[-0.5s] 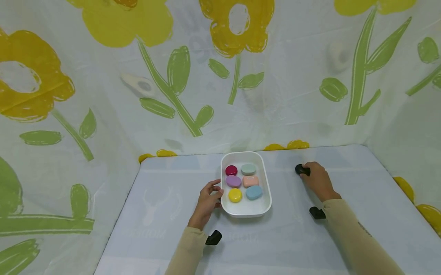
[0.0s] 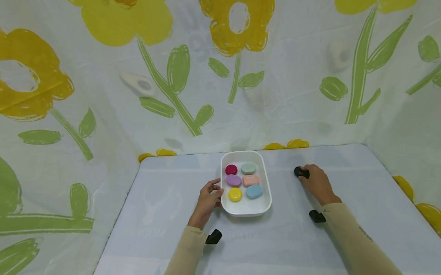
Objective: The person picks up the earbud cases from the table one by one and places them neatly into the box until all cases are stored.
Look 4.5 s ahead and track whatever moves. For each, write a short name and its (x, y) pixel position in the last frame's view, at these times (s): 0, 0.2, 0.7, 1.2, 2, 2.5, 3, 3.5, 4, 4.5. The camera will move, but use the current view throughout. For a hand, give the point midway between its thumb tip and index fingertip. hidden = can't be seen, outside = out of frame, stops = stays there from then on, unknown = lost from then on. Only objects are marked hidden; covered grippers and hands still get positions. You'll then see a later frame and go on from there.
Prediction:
black oval earbud case: (301, 173) (301, 174) (300, 177) (288, 174) (255, 181) (248, 196) (245, 203) (243, 207) stops
right hand: (301, 175) (300, 176) (299, 179) (286, 176) (254, 183) (245, 200) (243, 206) (243, 205) (255, 193) (270, 184)

